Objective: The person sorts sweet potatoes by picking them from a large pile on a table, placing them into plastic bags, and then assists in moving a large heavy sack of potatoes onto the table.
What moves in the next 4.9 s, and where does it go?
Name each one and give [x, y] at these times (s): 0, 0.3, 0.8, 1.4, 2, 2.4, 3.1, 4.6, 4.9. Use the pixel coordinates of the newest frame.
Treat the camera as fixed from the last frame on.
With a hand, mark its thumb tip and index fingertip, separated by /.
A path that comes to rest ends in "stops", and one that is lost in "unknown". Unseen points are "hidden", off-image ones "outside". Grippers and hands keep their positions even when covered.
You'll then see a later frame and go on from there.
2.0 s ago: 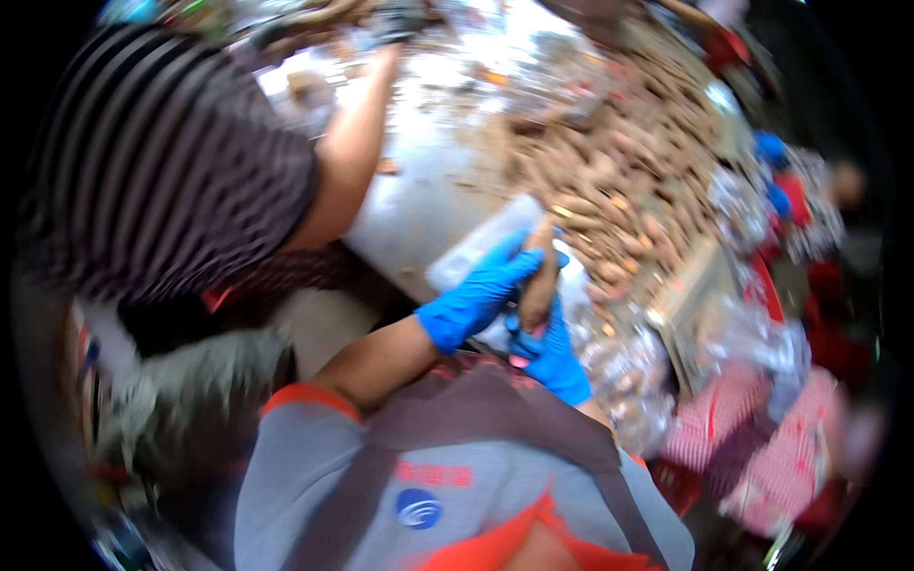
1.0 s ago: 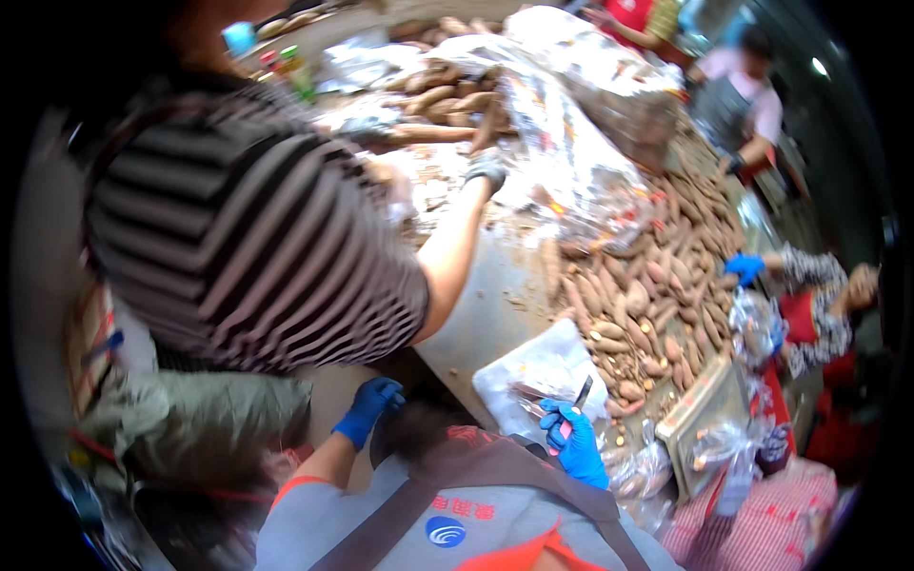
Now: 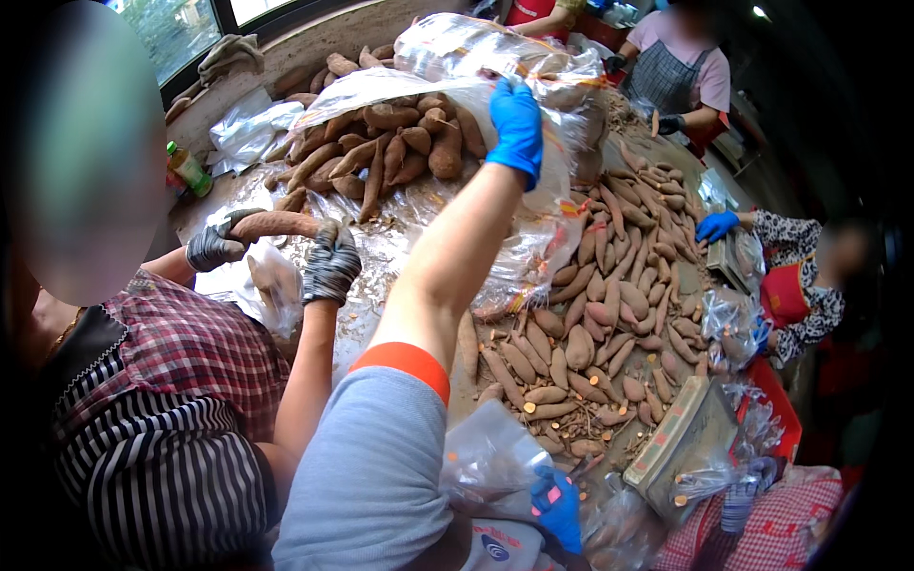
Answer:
pink-handled knife: [551, 495] [550, 485] [565, 482] [563, 465] [576, 452] [540, 460] [547, 470] [576, 528] [600, 545]
large open plastic sack with orange stripe: [457, 121] [418, 140] [471, 177] [478, 179] stops
plump sweet potato: hidden [472, 224] [472, 224] [485, 275] [571, 466] [557, 522] [534, 470] [534, 469] [504, 488]
small clear bag of sweet potatoes: [493, 468] [487, 467] [499, 462] [495, 470] [504, 499] [504, 499] [504, 499] [510, 487] [507, 496]
left hand: [520, 95]/[526, 93] [543, 258]/[549, 265] [598, 278]/[587, 228] [487, 302]/[482, 274] [539, 443]/[553, 438] [517, 518]/[528, 505] [515, 429]/[540, 439] [482, 425]/[483, 427] [491, 448]/[489, 451]
right hand: [559, 474]/[540, 472] [555, 465]/[537, 464] [574, 460]/[554, 460] [568, 444]/[548, 444] [567, 450]/[566, 437] [543, 471]/[541, 461] [545, 475]/[553, 466] [550, 531]/[561, 533] [570, 547]/[575, 549]

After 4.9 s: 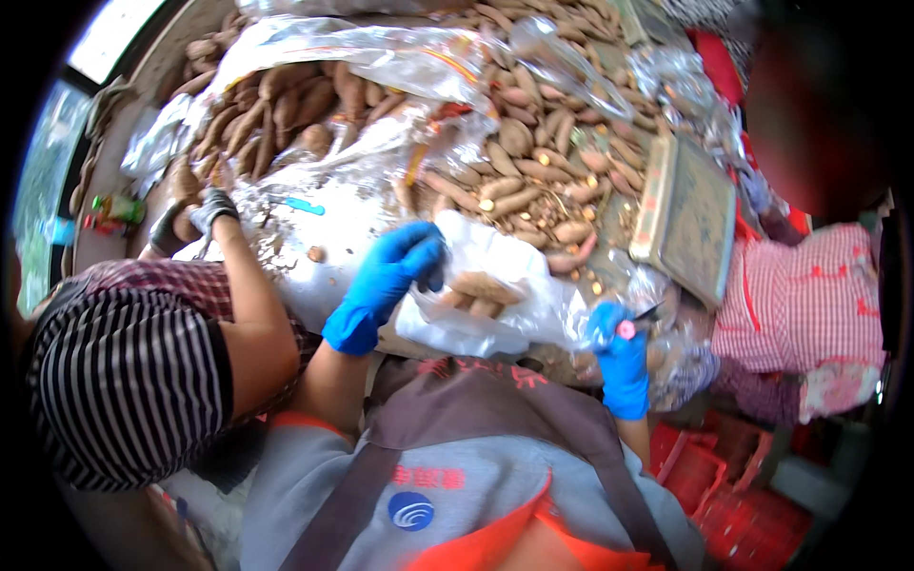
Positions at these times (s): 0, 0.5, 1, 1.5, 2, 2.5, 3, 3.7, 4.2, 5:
pink-handled knife: [634, 324] [616, 321] [611, 302] [606, 297] [624, 305] [623, 319] [612, 279] [634, 276] [551, 206] [562, 202]
small clear bag of sweet potatoes: [488, 293] [489, 283] [494, 280] [487, 277] [489, 275] [497, 275] [484, 252] [506, 312] stops
tapered sweet potato: hidden [343, 81] [423, 106] [444, 104] stops
pair of long sweet potatoes: hidden hidden hidden hidden hidden [315, 133] [445, 143] [472, 170] [502, 243] [487, 237]
left hand: [434, 236]/[440, 246] [369, 99]/[351, 93] [415, 104]/[401, 92] [340, 109]/[325, 103] [328, 111]/[324, 98] [320, 134]/[315, 121] [464, 163]/[463, 131] [477, 203]/[467, 163] [497, 291]/[511, 220] [498, 250]/[502, 200]
right hand: [600, 337]/[607, 339] [619, 300]/[600, 291] [613, 282]/[597, 278] [607, 277]/[590, 271] [627, 285]/[609, 279] [630, 296]/[612, 291] [620, 257]/[601, 251] [622, 265]/[604, 251] [552, 212]/[549, 205] [569, 182]/[558, 204]

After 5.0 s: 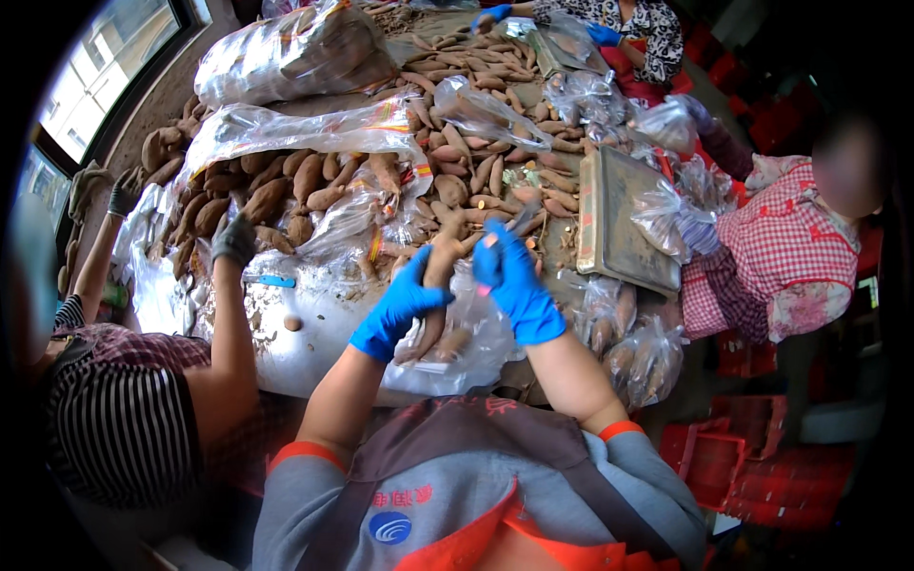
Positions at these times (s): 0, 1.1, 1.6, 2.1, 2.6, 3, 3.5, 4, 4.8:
pink-handled knife: [494, 240] [462, 303] [456, 295] [523, 251] [472, 246] [474, 231] [488, 218] [480, 222] [481, 225]
pair of long sweet potatoes: [436, 283] [424, 252] [406, 253] [407, 270] [415, 297] [418, 301] [432, 289] [433, 277] [435, 280]
left hand: [446, 292]/[445, 249] [419, 239]/[444, 230] [389, 246]/[425, 218] [382, 271]/[451, 246] [389, 293]/[460, 264] [391, 306]/[465, 283] [426, 293]/[458, 257] stops
right hand: [497, 221]/[491, 243] [460, 307]/[468, 301] [436, 293]/[463, 296] [486, 270]/[481, 265] [451, 248]/[441, 226] [449, 246]/[429, 250] [456, 231]/[447, 228] [457, 244]/[444, 232] [462, 241]/[448, 240]

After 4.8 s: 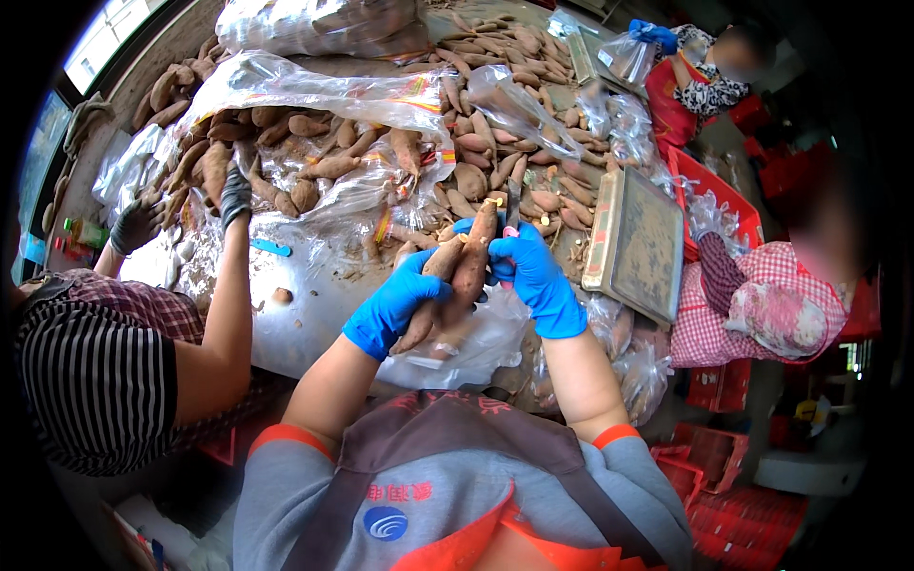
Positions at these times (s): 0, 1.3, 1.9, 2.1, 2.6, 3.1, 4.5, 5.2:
pink-handled knife: [511, 226] [517, 298] [570, 318] [490, 296] [492, 267] [489, 286] [535, 298] [545, 359]
small clear bag of sweet potatoes: [464, 335] [447, 327] [463, 336] [458, 341] [458, 341] [458, 341] [464, 328] [457, 326]
pair of long sweet potatoes: [453, 276] [386, 259] [413, 288] [425, 290] [430, 283] [437, 275] [406, 268] [369, 287]
left hand: [449, 288]/[474, 256] [369, 262]/[399, 217] [401, 295]/[434, 238] [430, 318]/[453, 248] [434, 301]/[456, 237] [424, 268]/[443, 237] [395, 243]/[409, 211] [374, 272]/[377, 249]
right hand: [490, 239]/[472, 235] [495, 314]/[524, 267] [525, 315]/[532, 291] [457, 298]/[469, 273] [458, 276]/[461, 259] [460, 286]/[463, 255] [505, 316]/[543, 275] [527, 366]/[527, 358]

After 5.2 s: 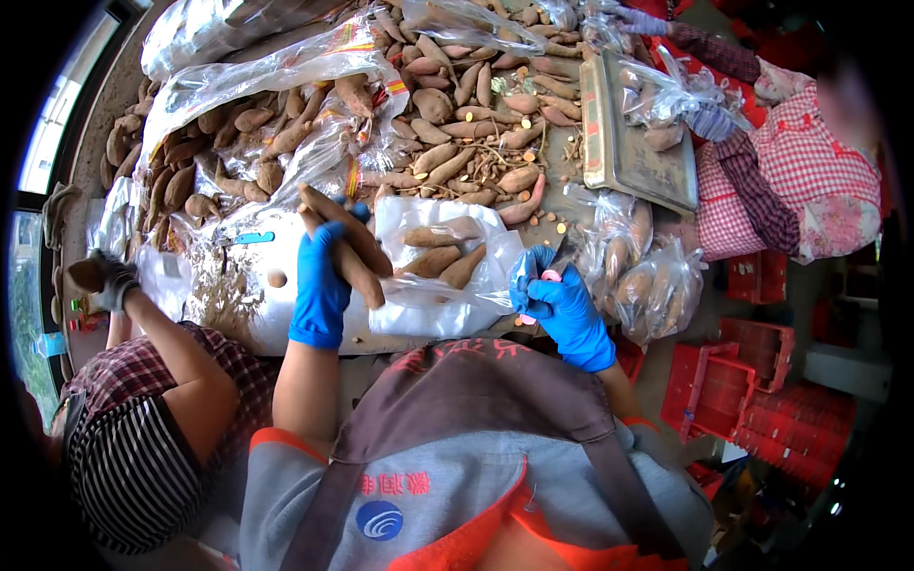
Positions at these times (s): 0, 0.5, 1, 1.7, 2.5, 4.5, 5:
pink-handled knife: [551, 276] [582, 261] [584, 273] [602, 116] [518, 244] hidden hidden
small clear bag of sweet potatoes: [446, 260] [485, 263] [451, 256] [481, 225] [518, 80] stops
pair of long sweet potatoes: [346, 244] [469, 257] [460, 245] hidden hidden hidden hidden
left hand: [343, 228]/[345, 203] [494, 268]/[497, 243] [391, 294]/[374, 285] [345, 274]/[344, 280] [428, 269]/[436, 268] unknown
right hand: [533, 288]/[531, 278] [567, 269]/[559, 262] [571, 278]/[558, 265] [601, 84]/[541, 69] [517, 196]/[498, 204] [639, 332]/[602, 324] [640, 326]/[602, 318]

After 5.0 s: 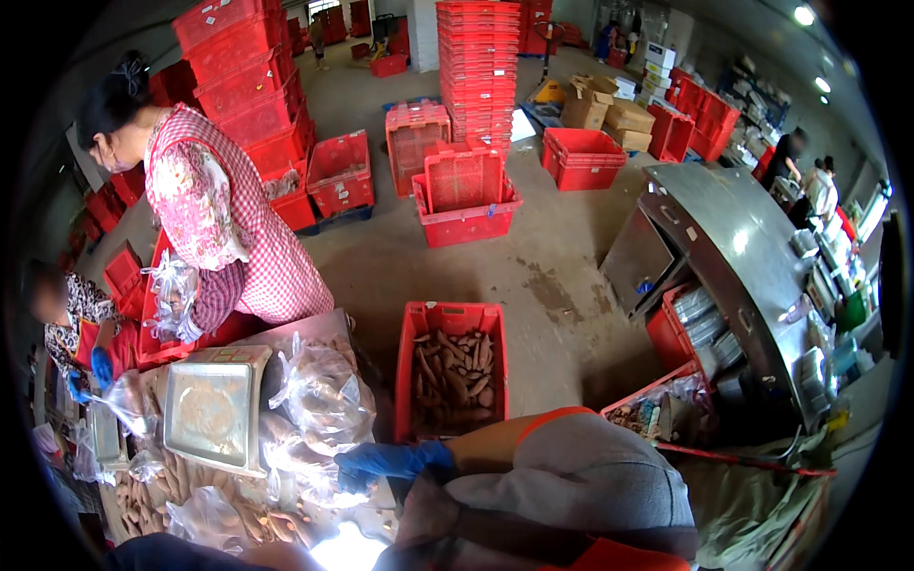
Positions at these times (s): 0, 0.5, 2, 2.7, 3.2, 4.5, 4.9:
pink-handled knife: hidden hidden hidden outside outside [342, 539] [346, 563]
right hand: [341, 456]/[348, 487] [333, 464]/[345, 493] [328, 478]/[339, 505] [358, 568]/outside outside [349, 548]/[351, 545] outside

